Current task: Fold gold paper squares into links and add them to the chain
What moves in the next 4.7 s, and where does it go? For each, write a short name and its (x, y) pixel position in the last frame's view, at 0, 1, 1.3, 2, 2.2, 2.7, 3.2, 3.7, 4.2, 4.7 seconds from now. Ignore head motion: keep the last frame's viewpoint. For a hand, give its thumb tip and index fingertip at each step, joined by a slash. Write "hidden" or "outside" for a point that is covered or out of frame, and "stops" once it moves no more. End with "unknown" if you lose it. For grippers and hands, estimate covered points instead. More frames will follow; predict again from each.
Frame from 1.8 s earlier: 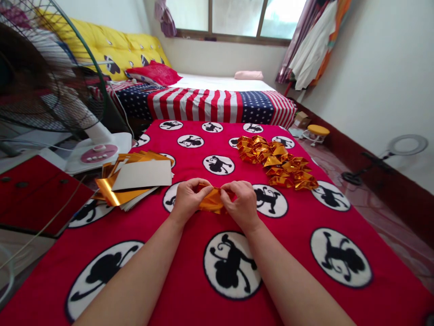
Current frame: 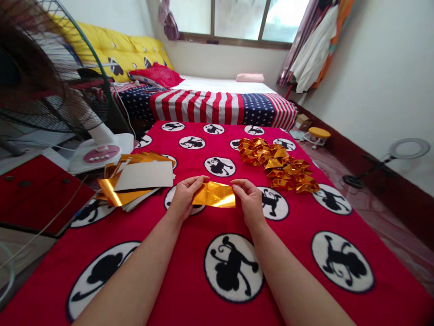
gold foil paper square with grey back: (215, 195) (220, 173) (219, 179) (223, 177) (217, 181) (219, 194) (220, 197) (220, 200) (218, 204) (217, 204)
left hand: (207, 179)/(208, 178) (202, 175)/(205, 182) (206, 181)/(207, 181) (215, 185)/(214, 175) (209, 182)/(209, 180) (211, 183)/(206, 175) (205, 187)/(207, 188) (211, 195)/(220, 192) (209, 199)/(221, 202) (196, 207)/(216, 197)
right hand: (234, 185)/(231, 183) (232, 185)/(231, 185) (229, 186)/(230, 185) (219, 193)/(220, 188) (226, 188)/(224, 182) (231, 187)/(236, 184) (232, 188)/(235, 189) (230, 192)/(228, 195) (240, 209)/(227, 201) (239, 208)/(228, 196)

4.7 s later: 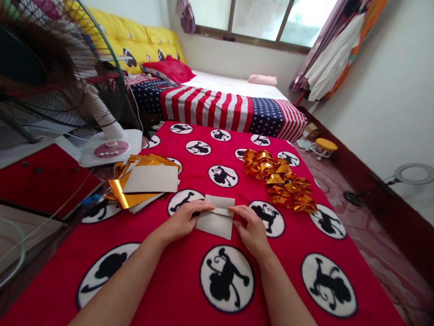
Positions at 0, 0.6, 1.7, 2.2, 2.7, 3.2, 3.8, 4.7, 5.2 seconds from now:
left hand: (197, 216)/(216, 209) (205, 219)/(213, 219) (202, 218)/(201, 223) (201, 216)/(200, 223) (201, 215)/(197, 223) (200, 214)/(197, 222) (199, 215)/(199, 211) (200, 214)/(201, 212) (202, 217)/(202, 216)
right hand: (237, 221)/(228, 209) (228, 229)/(221, 225) (229, 218)/(227, 219) (229, 216)/(228, 219) (229, 216)/(228, 220) (229, 216)/(229, 220) (229, 216)/(231, 219) (184, 223)/(196, 195) (191, 226)/(205, 197)

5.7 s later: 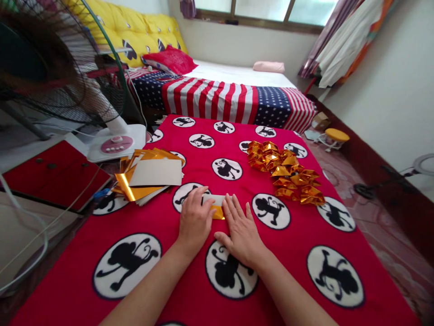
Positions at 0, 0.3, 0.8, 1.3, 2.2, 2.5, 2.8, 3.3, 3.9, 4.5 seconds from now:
left hand: (214, 207)/(217, 201) (253, 234)/(253, 201) (228, 232)/(225, 199) unknown
right hand: (216, 232)/(223, 201) (222, 228)/(219, 204) (224, 225)/(223, 201) (181, 239)/(198, 201) (228, 229)/(234, 204) (235, 217)/(233, 201) (235, 216)/(229, 213) (236, 217)/(230, 205) (227, 222)/(222, 221) (224, 220)/(227, 225)

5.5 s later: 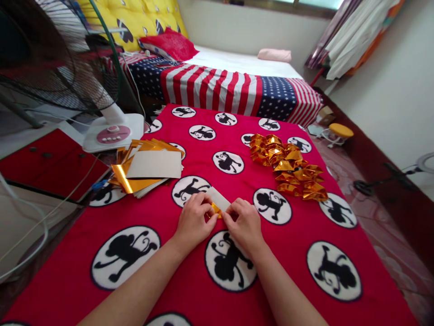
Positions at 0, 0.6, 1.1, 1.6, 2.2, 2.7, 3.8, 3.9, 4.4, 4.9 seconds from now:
gold foil paper square with grey back: (216, 203) (216, 203) (216, 202) (218, 203) (222, 203) (232, 207) (232, 204) (232, 204) (232, 206) (230, 208)
left hand: (215, 213)/(213, 218) (216, 213)/(219, 213) (216, 213)/(219, 213) (217, 212)/(220, 214) (218, 212)/(221, 216) (225, 218)/(230, 216) (225, 218)/(230, 214) (226, 218)/(230, 215) (221, 216)/(233, 211) (223, 218)/(225, 223)
right hand: (224, 212)/(229, 218) (229, 214)/(230, 216) (227, 212)/(230, 211) (232, 208)/(232, 204) (236, 215)/(236, 211) (242, 229)/(233, 221) (236, 216)/(237, 220) (236, 216)/(237, 220) (239, 229)/(236, 230) (240, 221)/(238, 221)

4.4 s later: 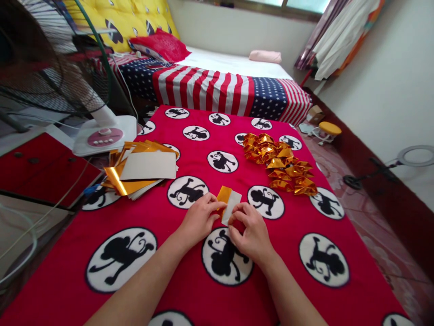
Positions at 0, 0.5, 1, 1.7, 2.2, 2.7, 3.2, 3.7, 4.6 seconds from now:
gold foil paper square with grey back: (227, 204) (225, 205) (217, 203) stops
left hand: (217, 213)/(229, 208) (218, 216)/(220, 220) (220, 221)/(223, 223) (219, 221)/(224, 223) (219, 214)/(218, 219) (218, 213)/(216, 219) (218, 213)/(215, 219) (217, 212)/(215, 219) (216, 212)/(215, 211)
right hand: (235, 226)/(231, 226) (235, 218)/(234, 218) (231, 217)/(231, 219) stops

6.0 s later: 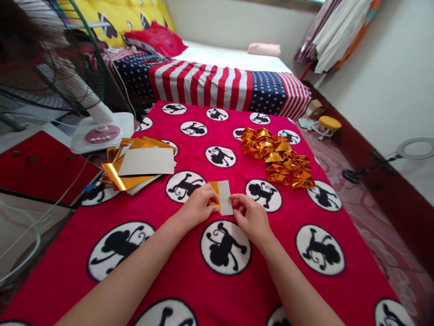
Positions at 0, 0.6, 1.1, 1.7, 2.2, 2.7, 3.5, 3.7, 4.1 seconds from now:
right hand: (238, 211)/(230, 199) (232, 210)/(227, 209) (227, 205)/(226, 206) (227, 203)/(228, 205) (227, 202)/(227, 205) (226, 202)/(227, 205) (226, 200)/(228, 203) (231, 198)/(230, 200) (224, 208)/(225, 210)

